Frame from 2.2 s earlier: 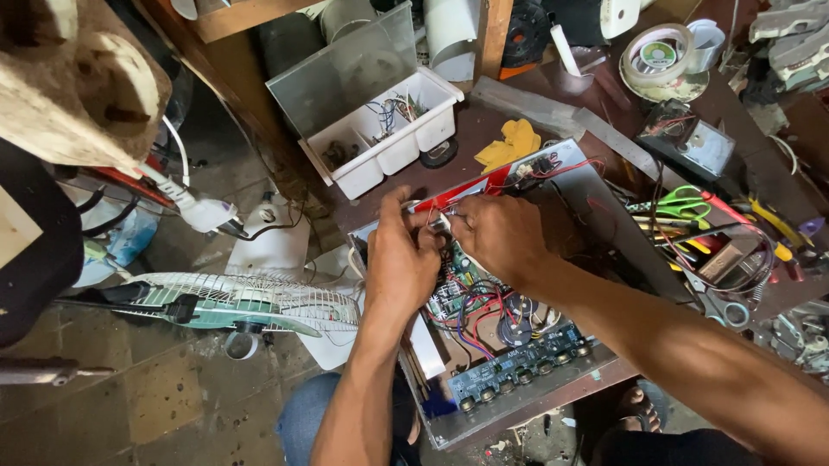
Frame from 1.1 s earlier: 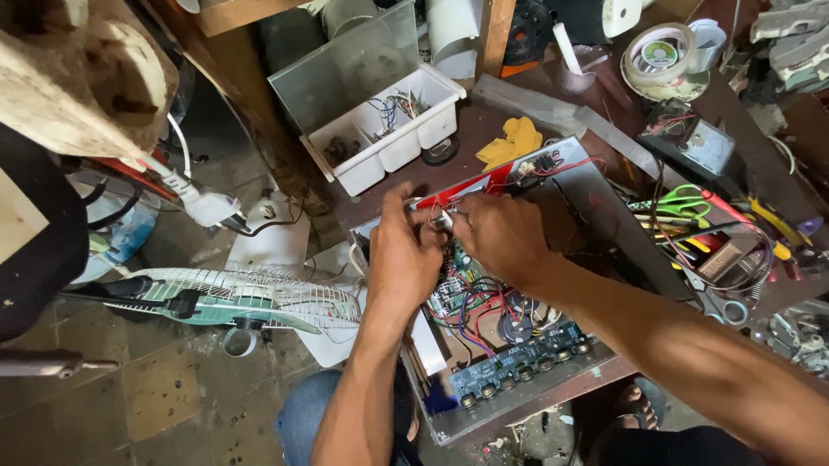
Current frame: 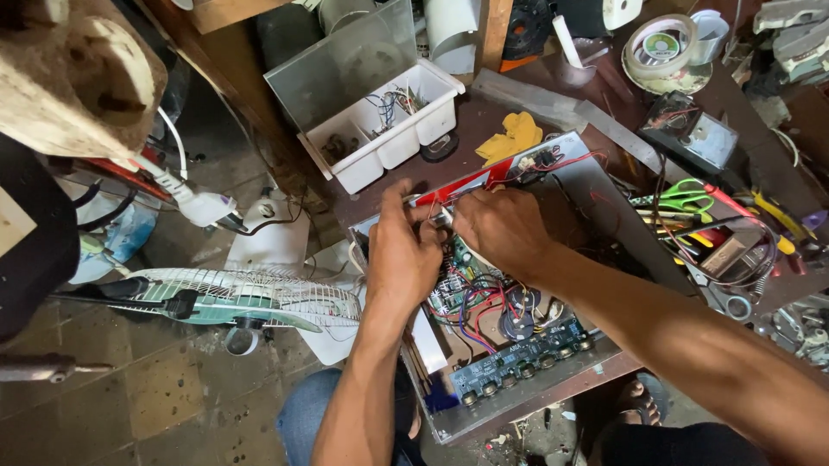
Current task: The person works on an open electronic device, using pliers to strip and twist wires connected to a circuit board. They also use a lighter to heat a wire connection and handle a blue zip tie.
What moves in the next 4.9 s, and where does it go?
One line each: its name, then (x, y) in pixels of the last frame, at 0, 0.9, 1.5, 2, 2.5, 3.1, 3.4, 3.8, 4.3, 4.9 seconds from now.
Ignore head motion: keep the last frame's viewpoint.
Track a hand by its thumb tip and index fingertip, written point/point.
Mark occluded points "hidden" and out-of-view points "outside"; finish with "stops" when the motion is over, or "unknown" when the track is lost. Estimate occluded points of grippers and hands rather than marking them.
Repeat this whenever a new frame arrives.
small yellow-handled tool: hidden hidden hidden hidden hidden (538, 206) (500, 201) (561, 204) (653, 200) (754, 196)
left hand: (427, 228)/(410, 183) (440, 225)/(434, 182) (468, 236)/(472, 193) (477, 259)/(485, 225) (473, 244)/(473, 221) (486, 245)/(486, 240) (446, 250)/(448, 244) (462, 228)/(466, 226) (445, 205)/(441, 201) (459, 214)/(450, 205)
right hand: (456, 210)/(471, 220) (473, 202)/(477, 212) (508, 203)/(531, 225) (509, 267)/(531, 272) (520, 217)/(524, 247) (499, 237)/(504, 242) (469, 238)/(471, 235) (529, 239)/(526, 229) (745, 241)/(722, 237) (715, 234)/(677, 209)

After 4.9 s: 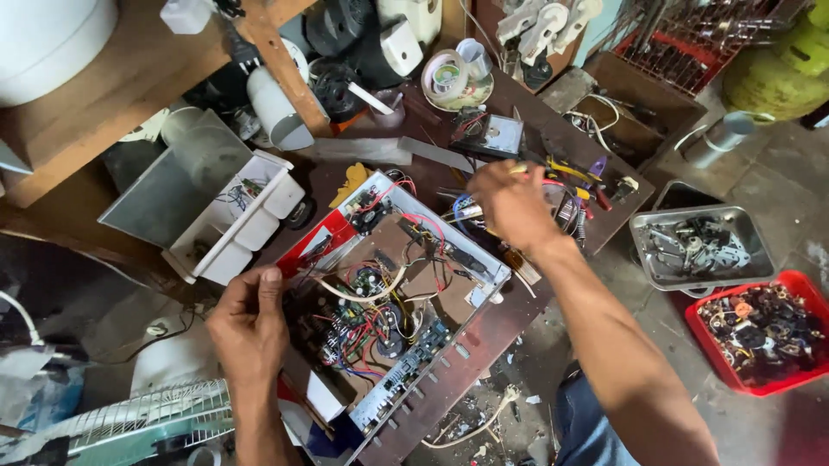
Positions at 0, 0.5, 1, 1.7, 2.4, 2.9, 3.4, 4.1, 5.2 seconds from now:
short blue wire: (462, 217) (455, 257) (451, 358) (472, 360) (502, 357) (503, 367) (505, 376) (509, 384) (532, 348)
left hand: (273, 273)/(275, 267) (342, 330)/(339, 300) (440, 380)/(444, 370) (405, 332)/(407, 330) (501, 377)/(510, 370) (503, 381)/(517, 373) (491, 389)/(496, 392) (489, 405)/(494, 398) (289, 288)/(286, 271)
right hand: (506, 207)/(473, 198) (494, 236)/(491, 238) (459, 367)/(452, 356) (584, 291)/(552, 274) (508, 344)/(497, 304) (505, 363)/(501, 321) (529, 375)/(521, 345) (527, 376)/(528, 347) (578, 316)/(569, 294)

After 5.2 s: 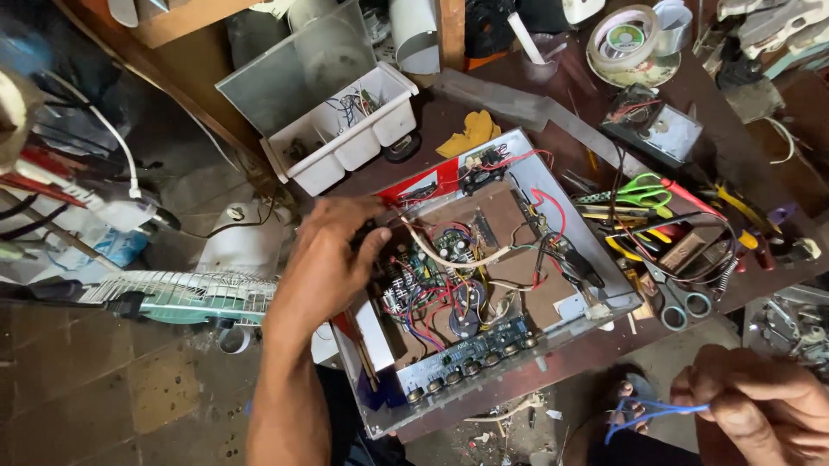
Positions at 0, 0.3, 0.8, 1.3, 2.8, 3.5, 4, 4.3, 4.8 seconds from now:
short blue wire: (648, 413) (653, 410) (655, 412) (647, 405) (623, 397) (619, 394) stops
left hand: (388, 235)/(388, 213) (407, 231)/(402, 222) (408, 232)/(397, 238) (416, 247)/(404, 240) (421, 250)/(410, 237) (416, 247)/(411, 234) (414, 246)/(403, 256) (415, 253)/(412, 256) (429, 254)/(429, 240)
right hand: (733, 407)/(735, 377) (743, 395)/(739, 376) (734, 385)/(749, 382) (752, 374)/(720, 361) (687, 382)/(687, 365) (682, 381)/(683, 367) (680, 379)/(681, 366) stops

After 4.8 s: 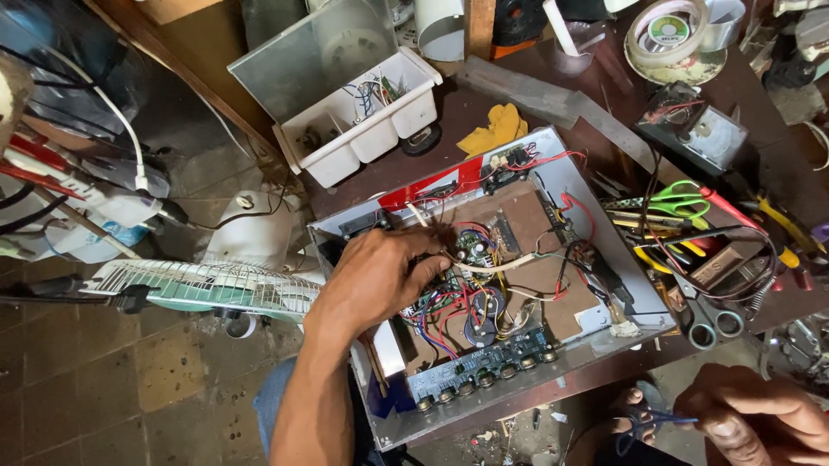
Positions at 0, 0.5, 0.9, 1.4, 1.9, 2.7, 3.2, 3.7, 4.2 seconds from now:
short blue wire: (644, 422) (643, 422) (642, 422) (635, 426) (633, 430) (625, 430) (623, 427) stops
left hand: (449, 261)/(448, 245) (444, 261)/(423, 256) (446, 273)/(429, 273) (456, 289)/(452, 248) (460, 283)/(454, 240) (460, 287)/(453, 241) (460, 290)/(455, 242) (459, 305)/(454, 241) (458, 304)/(456, 237)
right hand: (715, 413)/(713, 395) (714, 414)/(711, 393) (709, 413)/(710, 395) (700, 421)/(704, 400) (694, 424)/(699, 401) (682, 419)/(686, 403) (679, 414)/(685, 397) (680, 417)/(684, 404) (673, 410)/(680, 399)

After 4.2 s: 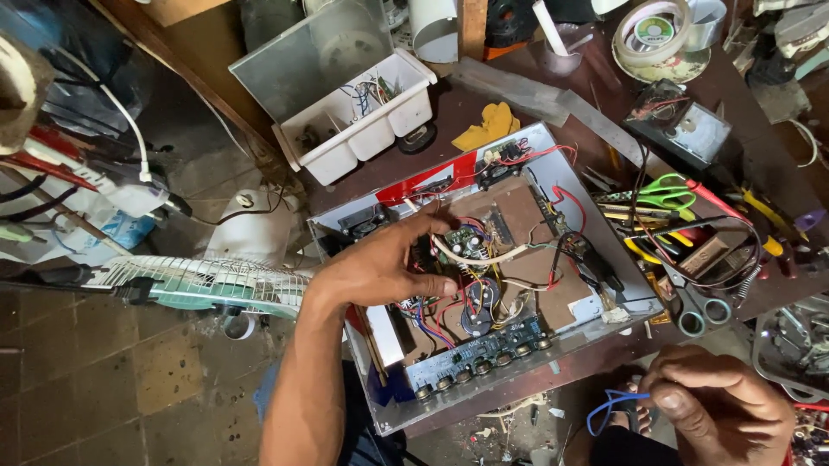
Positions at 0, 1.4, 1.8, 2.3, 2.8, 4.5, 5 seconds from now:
short blue wire: (610, 404) (623, 397) (666, 377) (662, 372) hidden hidden hidden
left hand: (454, 292)/(452, 230) (419, 220)/(401, 211) (302, 176)/(297, 177) (307, 174)/(318, 188) (325, 205)/(350, 194) (354, 314)/(353, 304) (363, 301)/(368, 298)
right hand: (660, 388)/(667, 377) (685, 384)/(686, 368) (728, 329)/(713, 321) (707, 306)/(687, 306) (666, 288)/(654, 301) unknown

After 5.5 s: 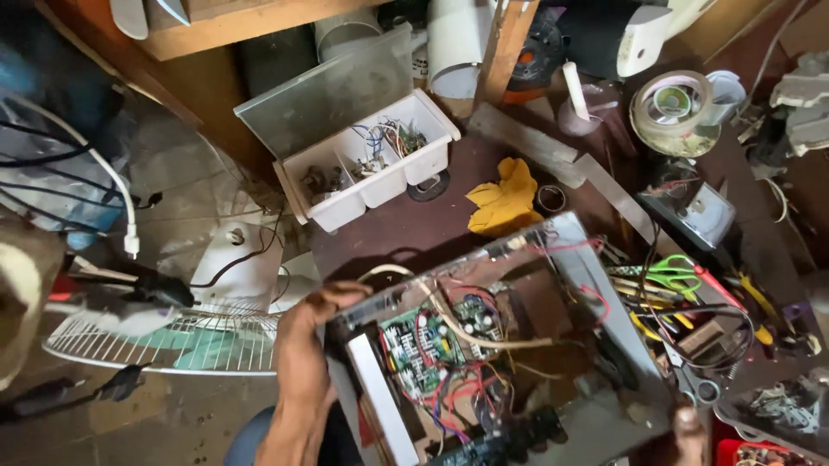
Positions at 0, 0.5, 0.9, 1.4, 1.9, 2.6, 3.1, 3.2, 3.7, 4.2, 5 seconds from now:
left hand: (323, 309)/(356, 311) (327, 292)/(350, 290) (342, 294)/(364, 287) (437, 290)/(440, 259) (439, 277)/(436, 275) (442, 370)/(430, 331) outside outside (448, 368)/(450, 348) (426, 318)/(429, 309) (433, 328)/(446, 305)

